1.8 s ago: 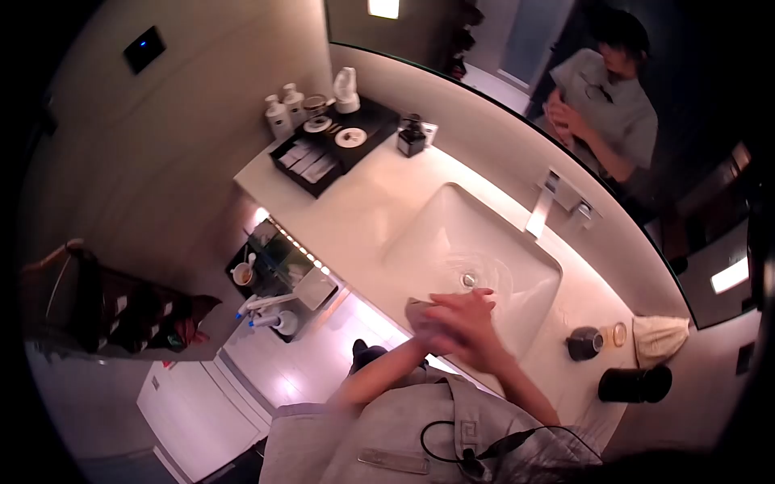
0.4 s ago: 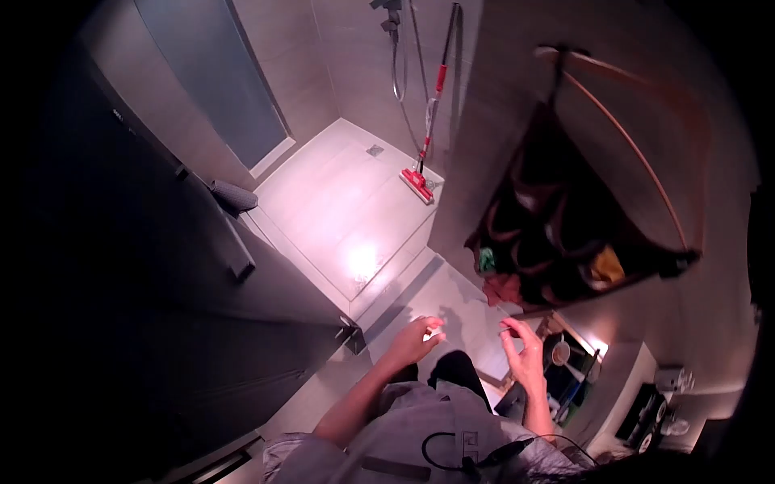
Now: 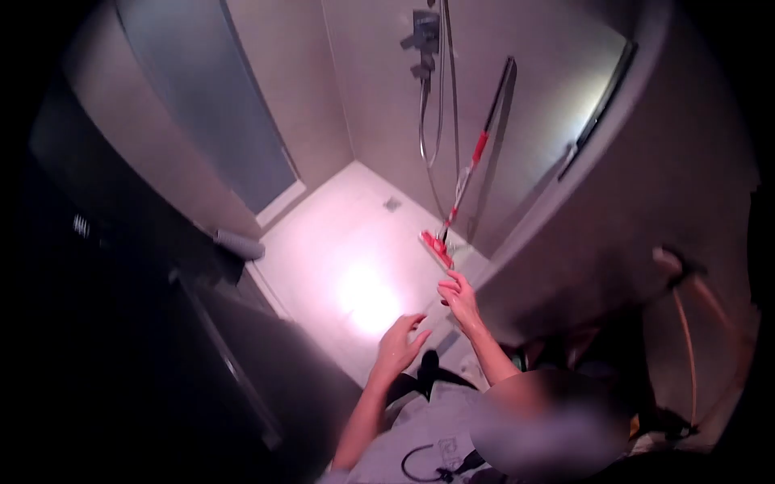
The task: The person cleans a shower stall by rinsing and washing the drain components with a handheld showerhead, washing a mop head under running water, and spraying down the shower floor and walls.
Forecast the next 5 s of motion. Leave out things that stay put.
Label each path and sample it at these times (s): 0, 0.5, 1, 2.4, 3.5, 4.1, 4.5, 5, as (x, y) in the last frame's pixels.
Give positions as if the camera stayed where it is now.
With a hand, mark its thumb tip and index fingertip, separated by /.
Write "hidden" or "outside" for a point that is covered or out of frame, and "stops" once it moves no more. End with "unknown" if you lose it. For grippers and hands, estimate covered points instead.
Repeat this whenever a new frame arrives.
red sponge mop: (460, 196) (470, 189) (428, 211) (311, 105) (322, 85) stops
chrome handheld showerhead: hidden hidden hidden outside (425, 15) (433, 9) (412, 30) (404, 39)
left hand: (426, 332)/(420, 316) (296, 231)/(292, 228) (351, 133)/(352, 119) (310, 63)/(306, 69) (404, 37)/(407, 42) (410, 38)/(413, 42) (403, 49)/(406, 52) (403, 52)/(403, 53)
right hand: (441, 289)/(448, 273) (480, 103)/(502, 111) (404, 145)/(406, 150) outside (408, 35)/(413, 40) (417, 31)/(423, 32) (404, 46)/(410, 47) (397, 55)/(403, 54)

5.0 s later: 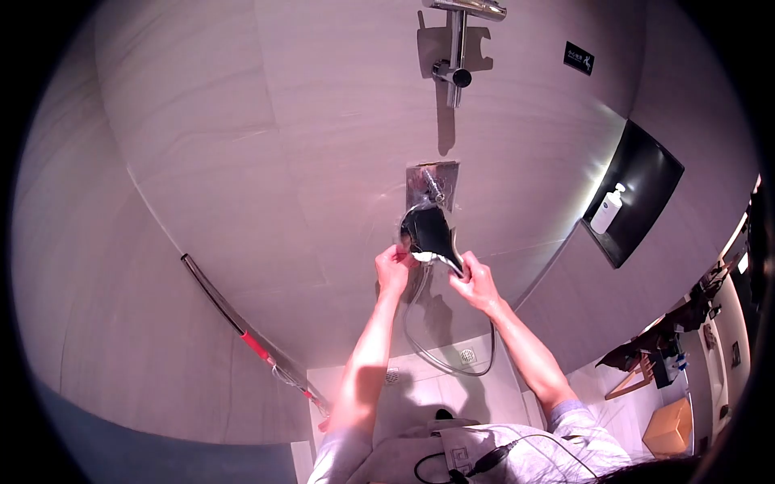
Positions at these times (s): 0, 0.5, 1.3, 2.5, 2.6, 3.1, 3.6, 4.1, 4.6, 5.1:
chrome handheld showerhead: (429, 234) (422, 229) (454, 209) (431, 247) (428, 260) (395, 368) (382, 392) stops
left hand: (415, 252)/(413, 251) (414, 249)/(410, 247) (421, 247)/(413, 260) (413, 258)/(416, 261) (403, 279)/(406, 280) (379, 370)/(387, 363) (385, 392)/(389, 392) stops
right hand: (452, 273)/(465, 266) (441, 272)/(458, 270) (465, 257)/(481, 255) (456, 285)/(466, 275) (448, 298)/(456, 289) (417, 381)/(417, 373) (408, 397)/(400, 393) (390, 385)/(384, 374) (386, 381)/(384, 375) (385, 380)/(384, 383)

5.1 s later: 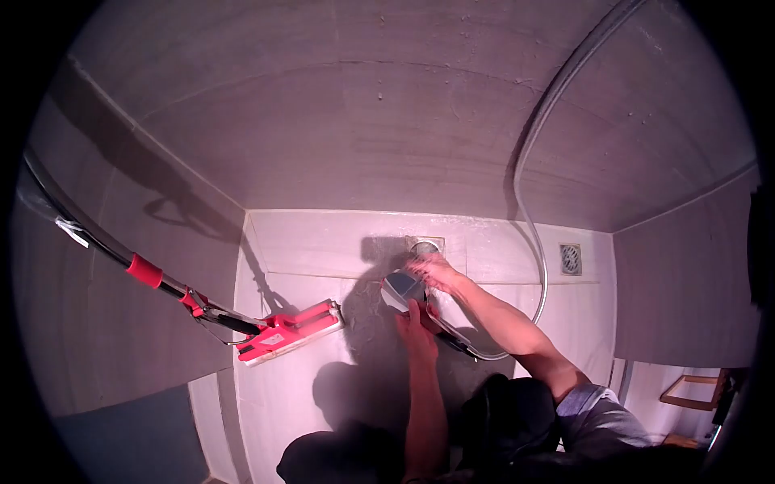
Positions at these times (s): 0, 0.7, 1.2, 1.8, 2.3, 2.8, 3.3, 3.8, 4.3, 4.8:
chrome handheld showerhead: (404, 290) (386, 300) (384, 313) (402, 288) (390, 296) (393, 298) (416, 292) (413, 291) stops
round slotted drain cover: (421, 261) hidden hidden hidden hidden hidden (402, 336) stops
teal drain trap insert: (425, 250) (425, 250) (425, 250) (422, 255) (419, 253) (421, 254) (428, 266) (438, 267) (472, 291) (462, 315)
left hand: (410, 302)/(414, 301) (393, 307)/(400, 307) (392, 314)/(396, 315) (408, 296)/(408, 297) (401, 304)/(402, 303) (403, 306)/(405, 307) (425, 302)/(423, 295) (420, 302)/(421, 297) stops
right hand: (414, 260)/(410, 267) (444, 341)/(446, 337) (439, 302)/(444, 309) (427, 273)/(428, 267) (420, 268)/(425, 265) (426, 267)/(427, 263) (425, 269)/(419, 262) (435, 264)/(434, 274) (463, 295)/(482, 299) (447, 267)/(455, 282)

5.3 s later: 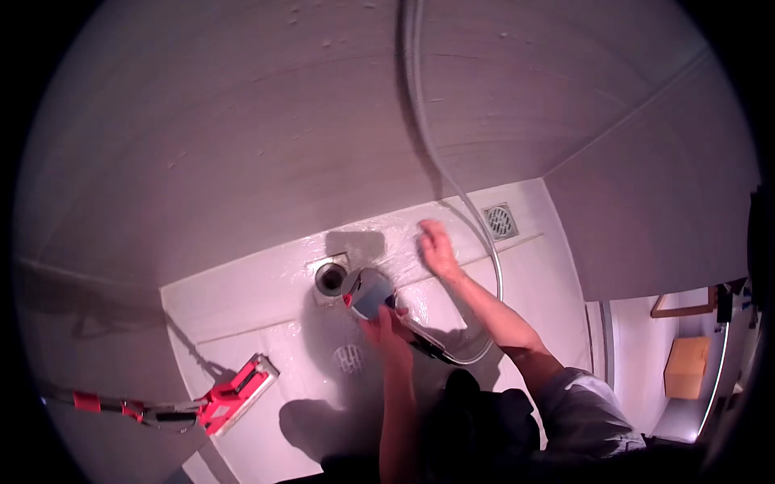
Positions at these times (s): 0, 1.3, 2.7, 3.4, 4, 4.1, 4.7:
chrome handheld showerhead: (372, 295) (372, 302) (308, 332) (350, 299) (343, 304) (341, 306) (375, 298)
round slotted drain cover: (499, 220) (492, 217) (373, 274) (372, 272) (385, 273) stops
metal drain trap insert: hidden hidden (494, 226) (494, 226) (496, 218) (497, 218) (359, 271)
left hand: (381, 308)/(371, 299) (386, 315)/(384, 312) (324, 342)/(321, 335) (361, 319)/(355, 319) (355, 317)/(353, 313) (352, 319)/(351, 316) (388, 316)/(383, 315)
right hand: (422, 240)/(420, 227) (482, 228)/(484, 218) (378, 261)/(374, 269) (370, 278)/(359, 273) (497, 231)/(495, 227) (499, 233)/(494, 227) (373, 266)/(367, 270)

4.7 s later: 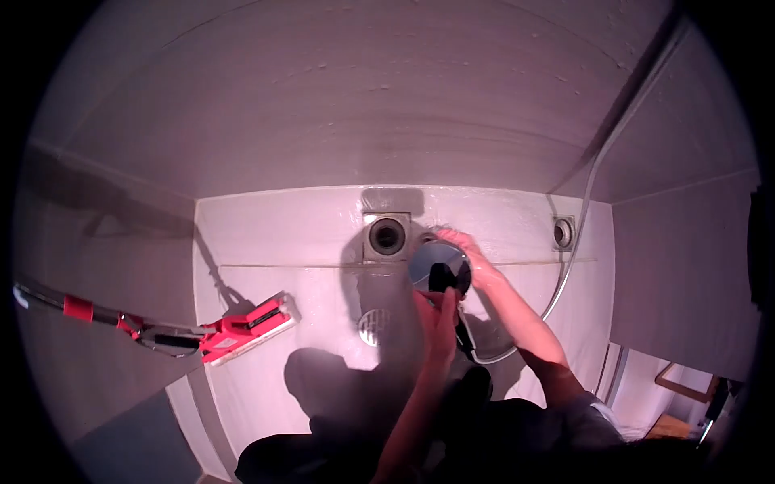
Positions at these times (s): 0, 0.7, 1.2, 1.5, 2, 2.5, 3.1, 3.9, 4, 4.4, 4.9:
red sponge mop: (133, 325) (133, 325) (133, 325) (133, 325) (133, 325) (187, 372) (254, 338) (322, 315) (316, 316) (310, 308) (319, 329)
chrome handheld showerhead: (438, 270) (365, 287) (365, 290) (380, 287) (393, 266) (449, 266) (474, 259) (466, 259) (457, 261) (461, 224) (409, 198)
metal drain trap insert: (429, 237) (437, 259) (442, 274) (501, 296) (529, 302) stops
left hand: (447, 293)/(441, 290) (377, 304)/(375, 305) (377, 304)/(376, 309) (392, 303)/(389, 307) (315, 301)/(292, 288) (167, 373)/(165, 371) (210, 383)/(209, 358) (295, 381)/(281, 357) (298, 380)/(281, 355) (305, 369)/(283, 346) (321, 382)/(296, 356)
right hand: (442, 236)/(433, 238) (377, 250)/(368, 248) (450, 263)/(449, 259) (487, 294)/(486, 293) (410, 329)/(420, 319) (452, 333)/(462, 329) (477, 328)/(483, 322) (469, 325)/(476, 320) (464, 325)/(470, 319) (469, 304)/(476, 292) (428, 289)/(440, 281)

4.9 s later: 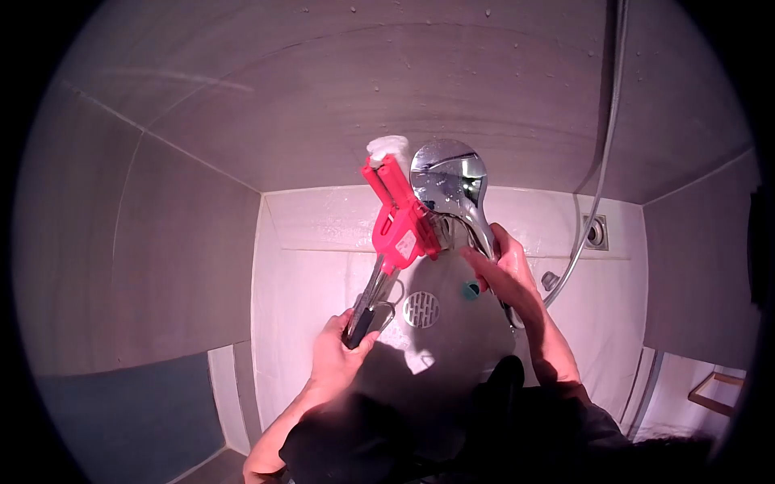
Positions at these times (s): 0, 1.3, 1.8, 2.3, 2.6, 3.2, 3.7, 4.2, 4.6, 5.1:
red sponge mop: (379, 286) (385, 288) (386, 294) (377, 284) (389, 281) (390, 290) (393, 297) stops
chrome handheld showerhead: (451, 181) (439, 144) (477, 208) (536, 197) (510, 175) (475, 181) (479, 225) (488, 136) (483, 216) (477, 185)
left hand: (374, 336)/(355, 315) (368, 340)/(358, 319) (371, 343)/(362, 322) (346, 314)/(362, 316) (356, 319)/(377, 318) (359, 331)/(377, 332) (359, 337)/(379, 338) (351, 339)/(373, 342) (352, 343)/(377, 344) (345, 346)/(377, 347)
right hand: (465, 248)/(476, 247) (476, 224)/(487, 219) (492, 263)/(498, 263) (533, 267)/(538, 265) (522, 257)/(533, 256) (490, 247)/(493, 240) (497, 274)/(502, 260) (517, 221)/(522, 214) (502, 269)/(505, 262) (506, 252)/(509, 245)

